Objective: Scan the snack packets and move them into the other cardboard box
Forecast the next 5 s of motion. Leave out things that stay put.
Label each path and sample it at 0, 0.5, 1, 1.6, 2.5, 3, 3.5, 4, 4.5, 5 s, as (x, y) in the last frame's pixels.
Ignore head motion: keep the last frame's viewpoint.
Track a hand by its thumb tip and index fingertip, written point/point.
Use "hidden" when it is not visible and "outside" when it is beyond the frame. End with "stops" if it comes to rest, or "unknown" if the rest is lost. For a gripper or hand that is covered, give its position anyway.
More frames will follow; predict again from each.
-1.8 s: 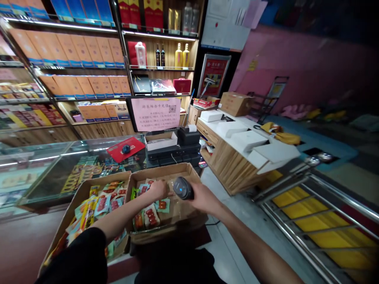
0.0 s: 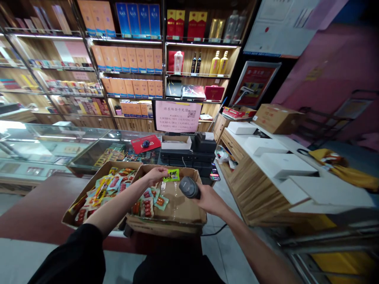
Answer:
black barcode scanner: (189, 188) (178, 181) (177, 182) (195, 193) (191, 187) (186, 183) (188, 178) (166, 166) (158, 166) (186, 177)
lime green snack packet: (172, 175) (118, 171) hidden hidden hidden hidden hidden hidden hidden hidden
lime green snack packet: (160, 202) (160, 202) (160, 202) (164, 202) (172, 175) (173, 169) (171, 167) (132, 166) (122, 177) (112, 188)
left hand: (172, 176)/(168, 173) (111, 171)/(108, 171) (126, 171)/(126, 168) (161, 211)/(165, 200) (173, 171)/(171, 170) (173, 168)/(168, 168) (171, 167)/(166, 166) (132, 166)/(129, 166) (131, 172)/(130, 169) (160, 180)/(158, 177)
right hand: (192, 198)/(189, 188) (178, 189)/(177, 181) (177, 189)/(178, 181) (196, 204)/(196, 195) (195, 197)/(192, 189) (187, 193)/(185, 183) (185, 187)/(185, 178) (162, 176)/(166, 173) (154, 175)/(157, 173) (182, 185)/(184, 181)

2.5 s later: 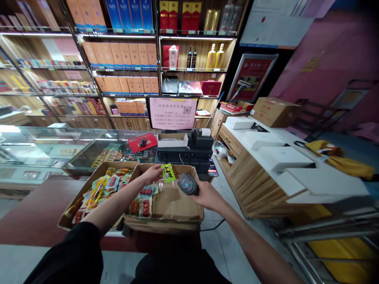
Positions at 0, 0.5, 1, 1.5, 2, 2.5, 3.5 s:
black barcode scanner: (188, 185) (182, 181) (183, 175) (161, 164) (153, 165) (182, 175) (192, 188)
lime green snack packet: (168, 173) (169, 167) (167, 165) (127, 166) (117, 177) (108, 189) (108, 189)
left hand: (169, 169)/(167, 168) (169, 166)/(164, 166) (167, 166)/(162, 165) (127, 166)/(125, 166) (127, 172)/(126, 169) (157, 178)/(155, 176) (170, 182)/(167, 181)
right hand: (191, 194)/(189, 187) (183, 191)/(181, 181) (181, 184)/(181, 175) (157, 175)/(162, 172) (149, 175)/(153, 172) (178, 183)/(180, 179) (189, 196)/(191, 193)

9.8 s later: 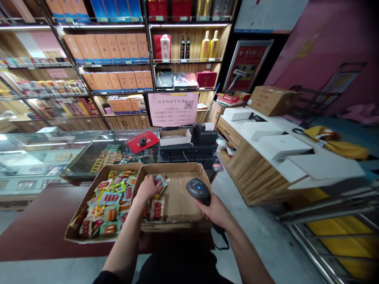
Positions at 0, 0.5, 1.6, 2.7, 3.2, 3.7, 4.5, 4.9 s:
black barcode scanner: (199, 191) (205, 190) (205, 190) (188, 181) (195, 193) (200, 194) (206, 194) (205, 194)
blue snack packet: (160, 184) (175, 180) (176, 177) (124, 173) stops
lime green snack packet: hidden hidden hidden (159, 189) (159, 189) (162, 185) (174, 177) (176, 177)
left hand: (161, 180)/(156, 182) (180, 182)/(176, 172) (178, 180)/(171, 177) (106, 183)/(108, 182) (164, 184)/(162, 179) (159, 196)/(159, 186) (177, 176)/(175, 178) (179, 179)/(172, 177)

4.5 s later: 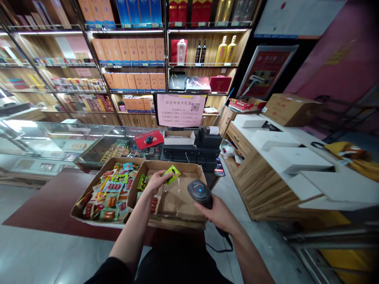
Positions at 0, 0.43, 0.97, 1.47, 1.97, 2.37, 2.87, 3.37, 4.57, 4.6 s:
black barcode scanner: (200, 193) (199, 193) (195, 193) (193, 190) (190, 187) (188, 184) (193, 191) (200, 193) stops
lime green snack packet: (172, 174) (174, 175) (173, 176) (159, 174) (145, 175) (133, 176) (119, 177) stops
yellow snack packet: hidden hidden hidden hidden (145, 189) (145, 189) hidden hidden (172, 175) (172, 175)
left hand: (174, 174)/(173, 176) (176, 177)/(170, 175) (175, 179)/(169, 176) (159, 174)/(154, 173) (98, 167)/(100, 168) (139, 168)/(138, 167) (156, 195)/(155, 184) (157, 198)/(158, 192) (174, 178)/(168, 176) (174, 178)/(168, 176)

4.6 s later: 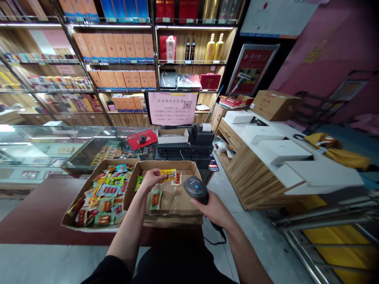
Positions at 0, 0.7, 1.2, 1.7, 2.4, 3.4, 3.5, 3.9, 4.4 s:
black barcode scanner: (196, 189) (191, 187) (176, 177) (185, 182) (199, 190) (193, 185) (194, 185) (192, 186) (186, 183)
yellow snack packet: (168, 174) (156, 172) hidden hidden hidden hidden hidden hidden hidden
yellow and red snack packet: (176, 178) (176, 178) (176, 178) (176, 178) (177, 177) (171, 172) (172, 172) (171, 173) (152, 171)
left hand: (169, 177)/(163, 176) (157, 174)/(152, 174) (104, 170)/(102, 170) (149, 166)/(148, 164) (177, 184)/(177, 178) (172, 174)/(166, 172) (172, 174)/(165, 172) (171, 174)/(165, 173) (152, 173)/(145, 173)
right hand: (192, 199)/(192, 191) (186, 196)/(187, 189) (171, 186)/(176, 184) unknown

